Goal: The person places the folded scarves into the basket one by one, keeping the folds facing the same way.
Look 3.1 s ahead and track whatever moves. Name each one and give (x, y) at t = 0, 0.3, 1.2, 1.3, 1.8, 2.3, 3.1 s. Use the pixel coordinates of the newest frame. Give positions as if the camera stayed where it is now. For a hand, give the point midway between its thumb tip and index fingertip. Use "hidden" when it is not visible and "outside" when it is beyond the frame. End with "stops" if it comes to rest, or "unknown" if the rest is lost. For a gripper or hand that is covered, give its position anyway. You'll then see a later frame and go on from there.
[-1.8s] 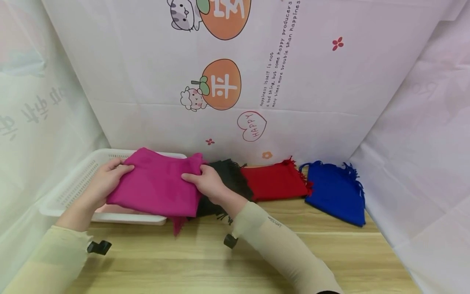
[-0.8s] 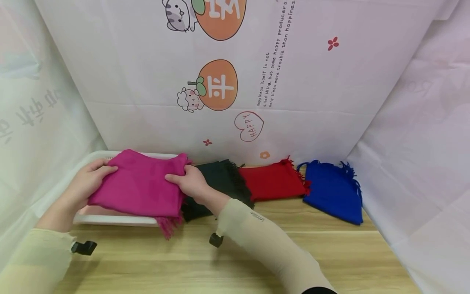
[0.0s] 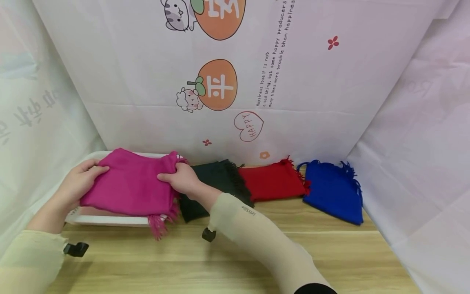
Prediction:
magenta folded scarf: (131, 184) (129, 183) (121, 183) (121, 183) (117, 184) (116, 186) (118, 188)
left hand: (114, 167) (112, 167) (104, 169) (103, 170) (99, 172) (96, 173) (96, 176)
right hand: (167, 174) (164, 174) (156, 173) (155, 173) (152, 173) (150, 175) (149, 180)

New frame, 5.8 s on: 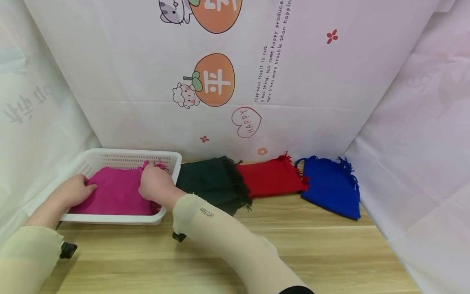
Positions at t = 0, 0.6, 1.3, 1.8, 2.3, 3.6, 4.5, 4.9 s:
right hand: (151, 179) (153, 177) (157, 180) (159, 174) (163, 176) (185, 177) (217, 176) (231, 174)

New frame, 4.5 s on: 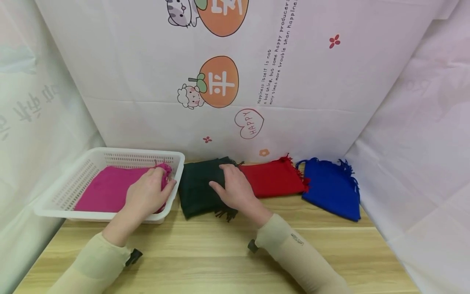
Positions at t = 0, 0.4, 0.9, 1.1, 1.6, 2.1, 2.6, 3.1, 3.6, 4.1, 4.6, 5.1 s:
left hand: (174, 182) (183, 180) (193, 180) (197, 181) (213, 182) (228, 186) (243, 191) (255, 196) (267, 200) (275, 198) (283, 198) (290, 195)
right hand: (220, 176) (234, 174) (245, 172) (249, 172) (262, 170) (277, 169) (291, 168) (306, 170) (319, 172) (326, 173) (333, 174) (337, 175)

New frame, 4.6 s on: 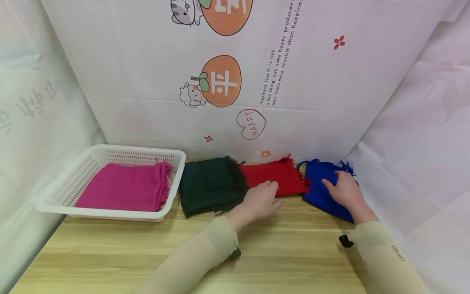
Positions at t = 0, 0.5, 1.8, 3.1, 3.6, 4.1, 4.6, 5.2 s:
blue folded scarf: (326, 188) (326, 188) (326, 188) (328, 186) (326, 188) (327, 192) (324, 198) (326, 201)
left hand: (284, 199) (291, 196) (301, 200) (302, 201) (302, 201) (306, 203) (307, 203) (309, 205)
right hand: (334, 176) (338, 177) (346, 178) (346, 187) (346, 189) (346, 195) (344, 200) (345, 203)

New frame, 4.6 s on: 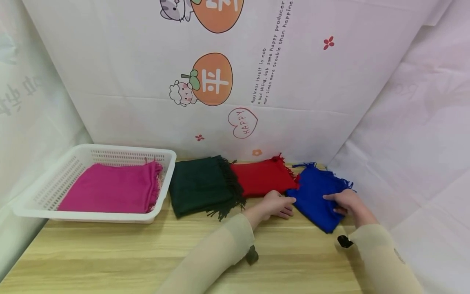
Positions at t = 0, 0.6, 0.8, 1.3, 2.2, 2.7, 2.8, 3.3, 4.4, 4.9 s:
blue folded scarf: (317, 197) (317, 198) (317, 198) (316, 200) (317, 204) (317, 208) (316, 208) (314, 210) (310, 213) (306, 214)
left hand: (298, 201) (301, 204) (300, 204) (300, 204) (301, 204) (301, 205) (301, 205) (299, 204) (290, 203) (288, 203)
right hand: (334, 198) (335, 200) (340, 195) (330, 177) (330, 186) (331, 191) (331, 191) (330, 192) (325, 193) (322, 194)

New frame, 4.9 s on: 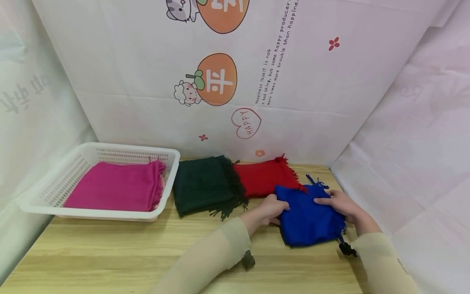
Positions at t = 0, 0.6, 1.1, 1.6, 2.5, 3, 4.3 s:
blue folded scarf: (309, 216) (303, 215) (298, 216) (293, 217) (279, 219) (273, 217) (251, 211)
left hand: (290, 204) (284, 203) (279, 203) (274, 205) (260, 202) (254, 200) (231, 193)
right hand: (326, 196) (322, 198) (315, 201) (309, 202) (302, 201) (299, 200) (278, 197)

